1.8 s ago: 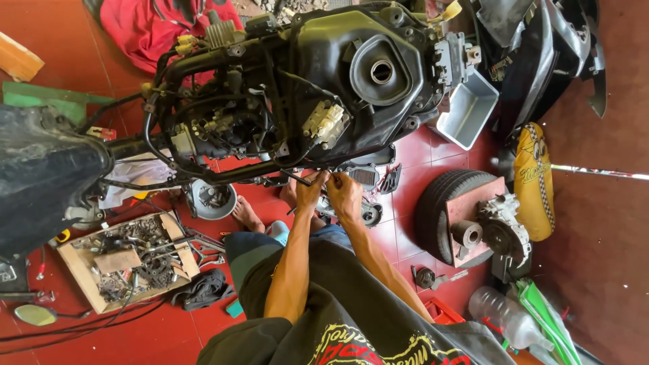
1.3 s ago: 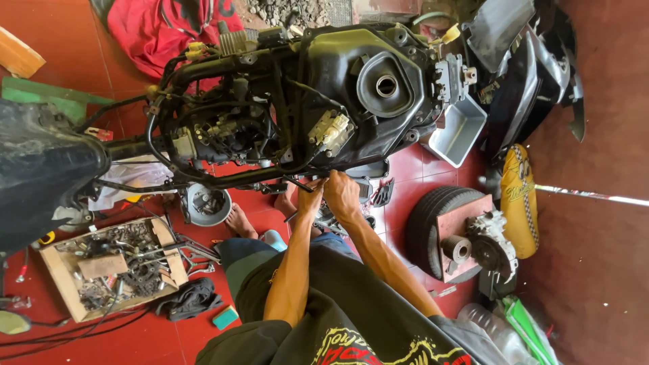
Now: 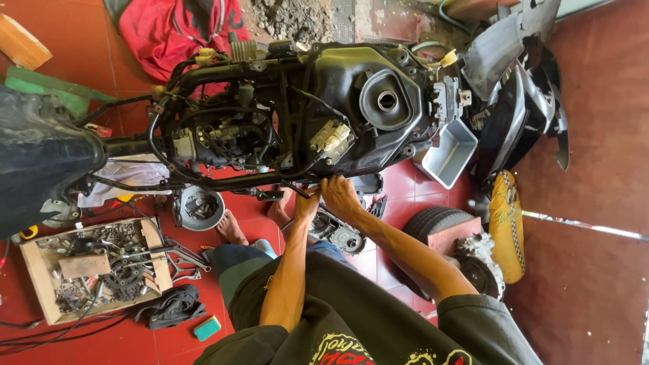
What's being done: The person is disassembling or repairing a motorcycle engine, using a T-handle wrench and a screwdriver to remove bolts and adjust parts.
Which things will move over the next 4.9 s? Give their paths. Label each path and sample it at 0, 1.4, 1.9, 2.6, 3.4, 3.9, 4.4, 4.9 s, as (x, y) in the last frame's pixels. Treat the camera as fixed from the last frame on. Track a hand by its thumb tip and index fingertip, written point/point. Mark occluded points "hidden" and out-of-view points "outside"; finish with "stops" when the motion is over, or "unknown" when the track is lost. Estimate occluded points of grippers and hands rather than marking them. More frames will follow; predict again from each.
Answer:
left hand: (323, 189)/(325, 189) (328, 188)/(325, 187) (327, 188)/(326, 187) (324, 188)/(324, 186) (330, 188)/(331, 188) (301, 172)/(297, 168) (303, 171)/(301, 176) (300, 170)/(299, 169)
right hand: (329, 191)/(330, 189) (331, 189)/(330, 193) (318, 188)/(335, 195) (334, 192)/(326, 185) (328, 181)/(335, 185) (368, 197)/(361, 203) (363, 205)/(354, 205) (337, 193)/(332, 197)

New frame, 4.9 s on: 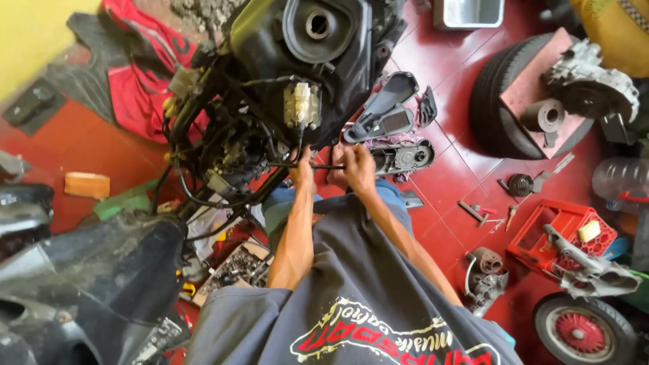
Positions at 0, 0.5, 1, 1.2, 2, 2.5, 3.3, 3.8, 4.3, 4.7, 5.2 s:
black T-handle wrench: (309, 166) (311, 162) (311, 161) (311, 160) (333, 158) (331, 157) (310, 183) (310, 183) stops
right hand: (347, 148)/(346, 153) (352, 139)/(348, 143) (351, 138)/(349, 142) (350, 135)/(349, 136) (319, 140)/(315, 139) (322, 144)/(321, 144) (321, 149)/(324, 143) (318, 157)/(323, 147) (322, 158)/(319, 148) (316, 154)/(325, 148) (316, 156)/(329, 146)

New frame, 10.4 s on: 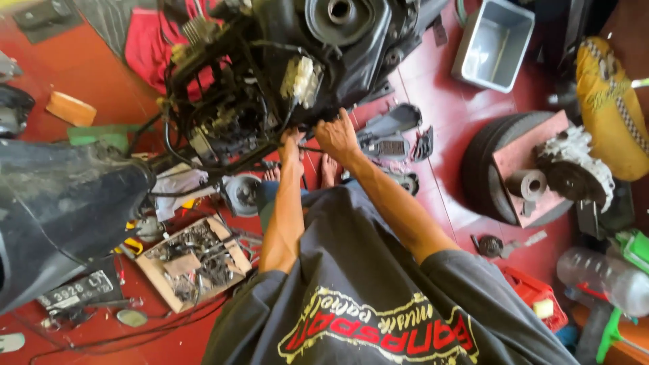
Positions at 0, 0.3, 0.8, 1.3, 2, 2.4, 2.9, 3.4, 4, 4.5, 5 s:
black T-handle wrench: (307, 149) (308, 148) (306, 152) (301, 170) (277, 211) (255, 192) (250, 175) (273, 164) (272, 149) (273, 153) (254, 160)
left hand: (301, 129)/(295, 127) (300, 127)/(296, 125) (299, 132)/(300, 130) (290, 148)/(290, 141) (260, 194)/(264, 180) (243, 172)/(247, 158) (243, 152)/(250, 141) (264, 146)/(252, 122) (279, 148)/(278, 133) (274, 101)/(267, 97) (290, 102)/(280, 105)
right hand: (318, 131)/(323, 134) (319, 129)/(322, 130) (309, 135)/(328, 138) (381, 179)/(385, 182) (284, 208)/(289, 207) (269, 181)/(278, 181) (261, 162)/(274, 167) (288, 157)/(283, 148) (290, 151)/(285, 147) (298, 149)/(295, 138) (273, 157)/(274, 156)

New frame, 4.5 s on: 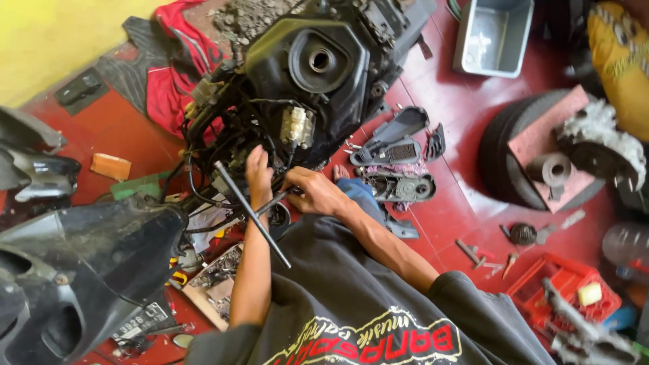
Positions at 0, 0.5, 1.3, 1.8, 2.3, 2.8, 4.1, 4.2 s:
black T-handle wrench: (266, 206) (250, 216) (257, 206) (266, 188) (292, 198) (265, 188) (272, 181) (279, 188)
left hand: (266, 151)/(260, 146) (283, 145)/(275, 146) (285, 151)/(282, 145) (287, 146)/(280, 138) (291, 140)/(282, 134) (281, 135)/(273, 138) (285, 147)/(277, 136) (290, 148)/(281, 137)
right hand: (288, 197)/(283, 189) (266, 209)/(268, 207) (278, 202)/(275, 195) (288, 187)/(291, 177) (301, 199)/(299, 200) (276, 199)/(279, 202) (289, 195)/(288, 200) (297, 199)/(294, 192)

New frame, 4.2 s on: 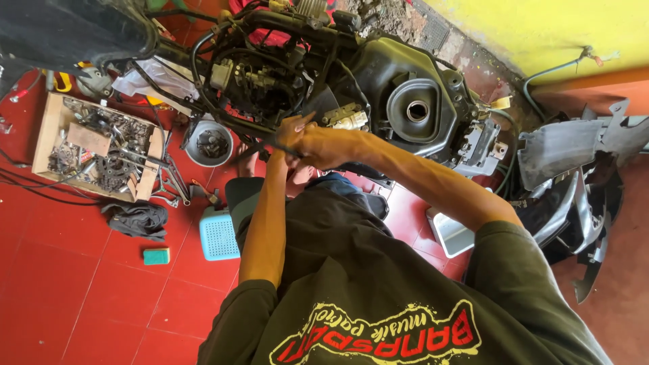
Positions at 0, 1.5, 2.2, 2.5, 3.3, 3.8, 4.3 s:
black T-handle wrench: (277, 144) (282, 144) (284, 128) (269, 144) (274, 148) (263, 153) (262, 142)
right hand: (293, 173)/(296, 165) (285, 172)/(294, 161) (281, 162)/(288, 147) (291, 167)/(287, 163) (286, 172)/(290, 163) (283, 169)/(282, 167) (277, 152)/(289, 165)

